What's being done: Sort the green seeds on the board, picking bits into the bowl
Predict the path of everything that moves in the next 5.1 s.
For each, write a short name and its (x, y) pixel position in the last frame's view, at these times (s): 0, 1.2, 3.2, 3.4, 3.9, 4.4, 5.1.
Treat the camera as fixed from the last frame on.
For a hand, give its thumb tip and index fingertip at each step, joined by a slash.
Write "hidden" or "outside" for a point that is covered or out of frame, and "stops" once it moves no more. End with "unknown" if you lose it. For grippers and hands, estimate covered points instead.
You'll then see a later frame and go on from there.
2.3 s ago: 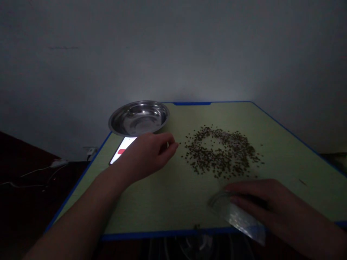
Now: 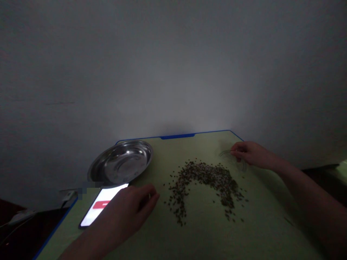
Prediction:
clear plastic protractor: (234, 159) (219, 186) (241, 244) (238, 234) (239, 230) (247, 254) (238, 243)
pile of green seeds and pale grains: (209, 181) (203, 191) (190, 201) stops
left hand: (157, 196)/(146, 210) (159, 197)/(148, 210) (161, 197)/(153, 208) stops
right hand: (230, 153)/(235, 157) (208, 181)/(209, 182) (227, 223)/(231, 233) (226, 214)/(229, 224) (225, 214)/(227, 221) (231, 230)/(236, 236) (224, 219)/(225, 227)

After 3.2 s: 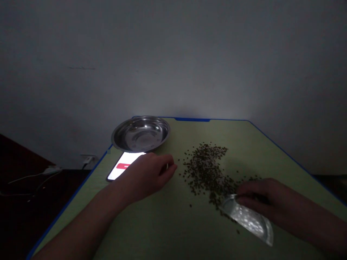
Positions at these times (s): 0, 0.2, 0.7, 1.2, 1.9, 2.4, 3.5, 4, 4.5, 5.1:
clear plastic protractor: (248, 217) (245, 209) (248, 206) (253, 225) (245, 215) (235, 211) (239, 220) (214, 214) (209, 215) (218, 232)
right hand: (236, 199)/(237, 208) (235, 192)/(236, 201) (236, 191)/(235, 198) (241, 204)/(243, 211) (234, 195)/(232, 202) (228, 194)/(227, 202) (234, 199)/(232, 208) (209, 192)/(209, 199) (201, 204)/(201, 209) (209, 213)/(212, 221)

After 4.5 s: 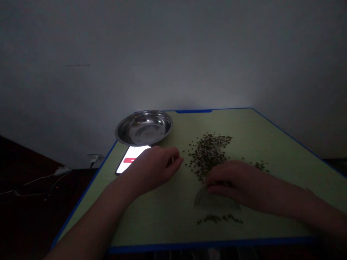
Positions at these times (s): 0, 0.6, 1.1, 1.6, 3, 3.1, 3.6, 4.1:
clear plastic protractor: (217, 199) (225, 215) (217, 227) (217, 230) (236, 163) (232, 163) (250, 164) (271, 195)
pile of green seeds and pale grains: (209, 155) (209, 155) (209, 155) (209, 155) (212, 161) stops
right hand: (208, 191)/(209, 195) (216, 199)/(220, 206) (204, 218)/(206, 221) (206, 222)/(208, 226) (230, 151)/(233, 159) (226, 151)/(229, 159) (244, 151)/(247, 160) (268, 181)/(274, 193)

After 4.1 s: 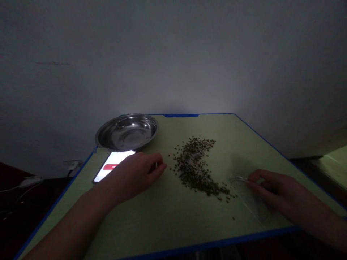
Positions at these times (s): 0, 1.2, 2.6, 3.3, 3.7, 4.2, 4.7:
clear plastic protractor: (248, 196) (215, 189) (238, 195) (212, 189) (237, 220) (211, 205) (197, 199)
pile of green seeds and pale grains: (195, 167) (194, 174) (195, 174) (194, 174) (193, 170) stops
right hand: (245, 182)/(251, 193) (206, 183)/(208, 188) (228, 184)/(235, 194) (206, 183)/(211, 190) (232, 214)/(232, 216) (200, 193)/(204, 200) (189, 187)/(195, 193)

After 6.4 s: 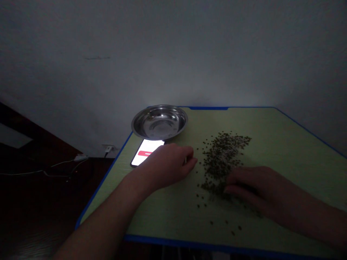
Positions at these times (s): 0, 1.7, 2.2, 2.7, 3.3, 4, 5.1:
clear plastic protractor: (236, 199) (286, 194) (285, 215) (281, 216) (292, 215) (274, 216) (222, 217)
thin toothpick: (185, 160) hidden hidden hidden (195, 144) (194, 151) (196, 154)
right hand: (225, 187)/(232, 197) (279, 179)/(282, 190) (276, 196)/(283, 212) (269, 196)/(278, 213) (277, 196)/(290, 214) (258, 195)/(269, 211) (209, 200)/(218, 208)

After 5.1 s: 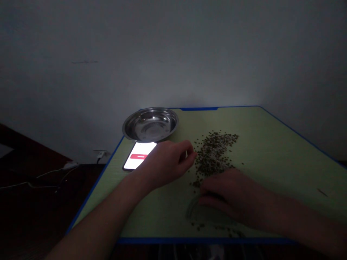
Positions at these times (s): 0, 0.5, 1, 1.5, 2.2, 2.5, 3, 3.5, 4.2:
clear plastic protractor: (213, 212) (216, 224) (219, 225) (246, 217) (199, 201) (211, 166) (241, 155) (240, 159) (240, 163)
pile of green seeds and pale grains: (214, 158) (214, 158) (214, 158) (214, 158) (214, 158) (215, 145) (219, 148) stops
left hand: (195, 156)/(189, 161) (195, 157)/(190, 161) (195, 157)/(189, 161) (195, 157)/(189, 161) (192, 156)/(186, 161) (190, 154)/(185, 160) (187, 155)/(183, 162) (186, 153)/(180, 162) (184, 153)/(173, 163)
right hand: (201, 198)/(209, 204) (204, 213)/(207, 219) (206, 215)/(212, 221) (233, 204)/(240, 214) (197, 189)/(202, 192) (209, 155)/(213, 159) (232, 146)/(236, 153) unknown

